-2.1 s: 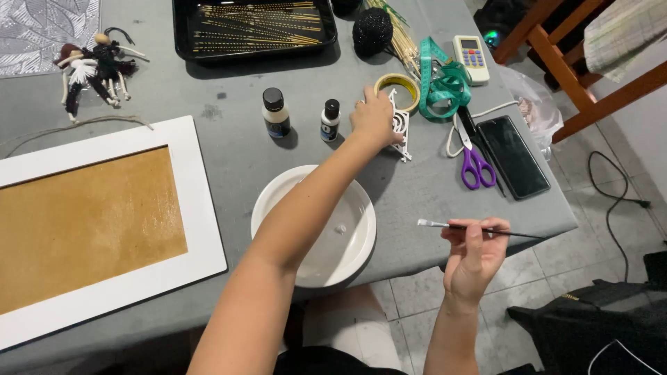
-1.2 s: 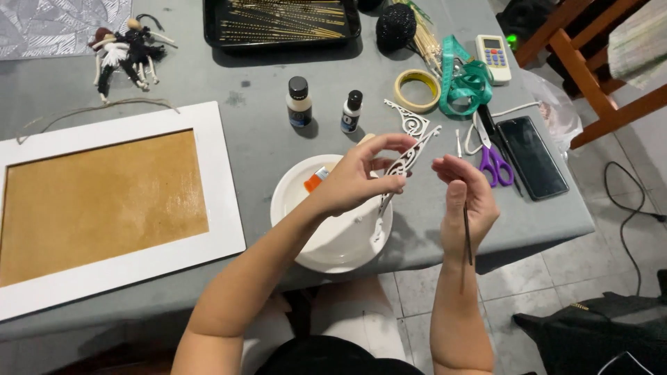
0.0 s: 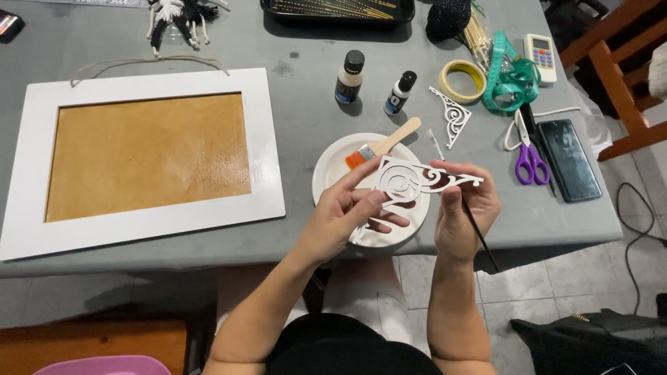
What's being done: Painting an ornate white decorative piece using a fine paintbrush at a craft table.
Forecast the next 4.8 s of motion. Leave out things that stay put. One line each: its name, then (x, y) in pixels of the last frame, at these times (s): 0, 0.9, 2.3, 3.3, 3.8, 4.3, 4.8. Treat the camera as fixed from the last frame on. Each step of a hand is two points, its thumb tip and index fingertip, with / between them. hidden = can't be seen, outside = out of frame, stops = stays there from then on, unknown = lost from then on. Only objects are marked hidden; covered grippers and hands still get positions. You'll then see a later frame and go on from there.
white ornate scrollwork corner piece: (399, 182) (359, 174) (369, 187) (394, 178) (399, 177) (402, 175) (403, 174)
fine black-handled paintbrush: (474, 224) (451, 230) (497, 213) (515, 220) (515, 227) (516, 226) (521, 224)
left hand: (380, 197)/(386, 159) (355, 187)/(358, 146) (364, 196)/(382, 172) (395, 189)/(403, 164) (395, 184)/(409, 165) (398, 184)/(412, 163) (403, 186)/(414, 163)
right hand: (452, 190)/(452, 169) (413, 210)/(442, 176) (470, 213)/(504, 207) (471, 213)/(517, 208) (478, 219)/(524, 226) (475, 217)/(523, 223) (481, 212)/(539, 221)

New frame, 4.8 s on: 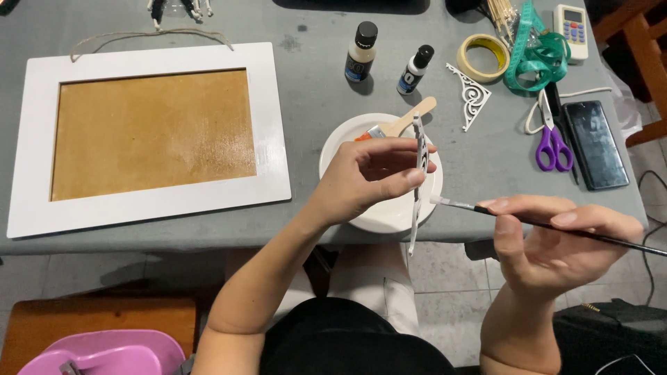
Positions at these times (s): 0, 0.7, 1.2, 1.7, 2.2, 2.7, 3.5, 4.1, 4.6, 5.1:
white ornate scrollwork corner piece: (421, 165) (426, 162) (428, 160) (425, 157) (429, 159) (425, 157) (427, 164) (432, 182) (432, 199) (431, 199)
fine black-handled paintbrush: (547, 225) (548, 220) (546, 249) (549, 256) (546, 245) (546, 276) (547, 276) (550, 278) (550, 291) (553, 298)
left hand: (421, 178)/(432, 153) (426, 173)/(437, 154) (428, 169)/(437, 151) (424, 166)/(435, 149) (430, 167)/(438, 151) (426, 167)/(437, 147) (431, 175)/(433, 148) (430, 202)/(453, 155) (429, 213)/(456, 164) (424, 212)/(455, 165)
right hand: (504, 209)/(569, 222) (505, 208)/(562, 218) (489, 222)/(547, 236) (504, 229)/(565, 249) (489, 220)/(544, 234) (490, 239)/(546, 262) (486, 241)/(544, 258) (490, 251)/(548, 264) (490, 262)/(554, 281) (497, 271)/(561, 288)

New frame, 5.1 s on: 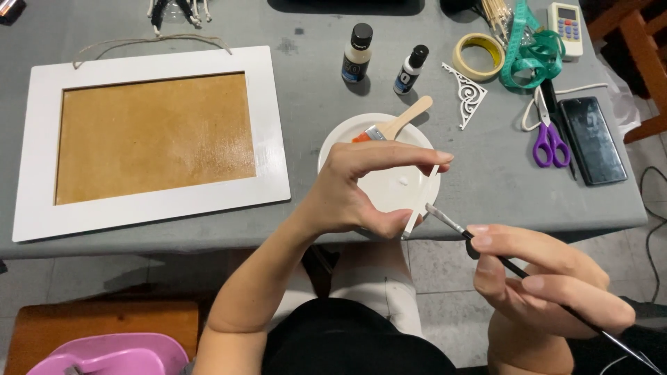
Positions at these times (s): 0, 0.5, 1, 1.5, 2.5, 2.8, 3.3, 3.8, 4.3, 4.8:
white ornate scrollwork corner piece: (422, 196) (414, 179) (419, 168) (423, 169) (414, 218) (418, 220) (414, 229) (417, 227) (419, 219) (420, 215)
fine black-handled paintbrush: (542, 290) (545, 283) (546, 269) (546, 246) (548, 273) (548, 280) (556, 284) (550, 289) (538, 295) (530, 299)
left hand: (416, 209)/(444, 161) (415, 197)/(428, 145) (421, 189)/(435, 142) (424, 187)/(440, 144) (418, 220)/(436, 177) (418, 232)/(441, 186) (413, 241)/(436, 200) (417, 238)/(440, 193) (425, 219)/(441, 181) (421, 223)/(440, 178)
right hand: (487, 265)/(549, 280) (491, 257)/(551, 272) (486, 242)/(550, 255) (488, 219)/(544, 231) (495, 251)/(562, 267) (489, 250)/(549, 267) (508, 263)/(583, 282) (486, 256)/(550, 276) (482, 265)/(536, 284) (474, 265)/(525, 289)

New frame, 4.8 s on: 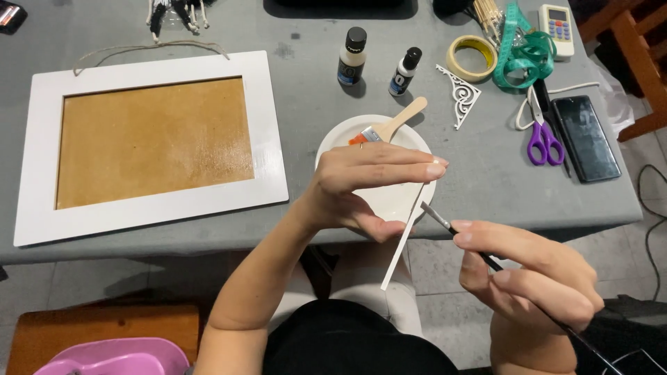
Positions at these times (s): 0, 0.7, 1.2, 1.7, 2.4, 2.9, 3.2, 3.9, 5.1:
white ornate scrollwork corner piece: (414, 211) (409, 193) (409, 184) (412, 177) (404, 157) (408, 155) (411, 157) (412, 155) (357, 161)
fine black-handled paintbrush: (521, 291) (526, 284) (521, 280) (512, 281) (540, 261) (534, 248) (533, 250) (521, 272) (470, 177)
left hand: (414, 219)/(432, 174) (414, 202)/(421, 154) (411, 208)/(422, 148) (415, 198)/(425, 141) (399, 170)/(416, 129) (405, 157)/(428, 136) (410, 156)/(428, 143) (406, 154)/(428, 141) (345, 154)/(370, 144)
right hand: (467, 259)/(517, 281) (475, 255)/(529, 276) (469, 251)/(521, 271) (461, 254)/(505, 272) (497, 247)/(556, 259) (489, 223)/(534, 239) (482, 228)/(531, 237) (464, 243)/(488, 257) (444, 178)/(468, 173)

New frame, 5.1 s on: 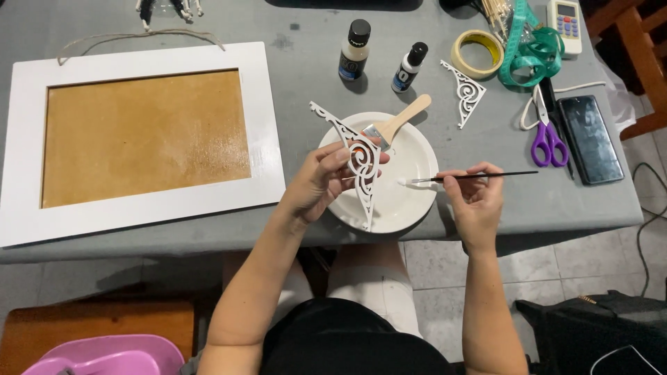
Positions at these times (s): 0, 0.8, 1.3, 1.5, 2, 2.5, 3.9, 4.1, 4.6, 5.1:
white ornate scrollwork corner piece: (360, 159) (352, 184) (390, 226) (393, 235) (398, 242) (396, 251) (401, 231) (399, 232) (402, 241) (404, 237)
fine black-handled paintbrush: (474, 177) (504, 183) (539, 258) (532, 263) (530, 265) (529, 271) (525, 282) (527, 280) (542, 274) (523, 291)
left hand: (348, 152)/(374, 142) (343, 212)/(357, 135) (389, 242)/(383, 212) (393, 243)/(393, 225) (394, 249)/(399, 234) (397, 246)/(406, 235) (402, 244)/(404, 210) (401, 246)/(403, 210) (408, 245)/(408, 224) (405, 255)/(407, 219)
right hand: (447, 177)/(473, 172) (474, 180)/(506, 179) (518, 255)/(556, 262) (507, 256)/(544, 264) (503, 256)/(541, 261) (496, 254)/(532, 269) (476, 255)/(518, 278) (480, 258)/(523, 276) (486, 249)/(527, 264) (473, 267)/(512, 284)

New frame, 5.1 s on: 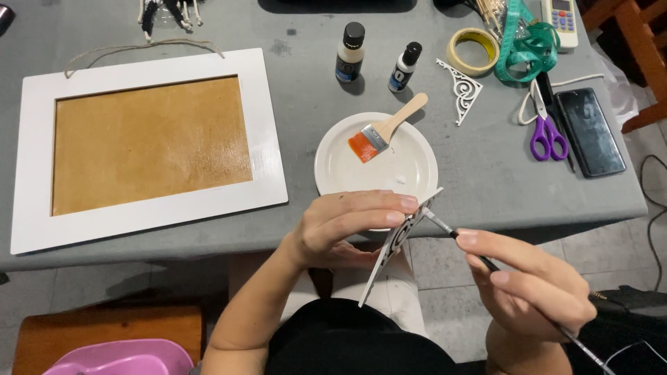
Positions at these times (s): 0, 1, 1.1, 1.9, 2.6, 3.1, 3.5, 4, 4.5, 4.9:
white ornate scrollwork corner piece: (397, 235) (404, 231) (405, 231) (402, 230) (405, 227) (402, 221) (400, 231) (400, 241) (430, 217) (426, 216)
fine black-handled paintbrush: (516, 285) (521, 283) (525, 282) (523, 283) (526, 287) (529, 291) (543, 288) (537, 290) (544, 297) (534, 314)
left hand: (398, 253)/(399, 218) (407, 249)/(407, 199) (408, 249)/(408, 199) (402, 251)/(406, 200) (408, 246)/(407, 194) (402, 246)/(401, 188) (398, 257)/(401, 211) (400, 242)/(402, 228) (388, 246)/(389, 253) (386, 254)/(383, 267)
right hand: (466, 263)/(505, 279) (469, 252)/(499, 266) (470, 251)/(505, 262) (470, 255)/(501, 273) (472, 257)/(497, 272) (492, 276)/(514, 283) (497, 269)/(531, 278) (491, 264)/(529, 285) (490, 266)/(530, 284) (494, 308)/(530, 309)

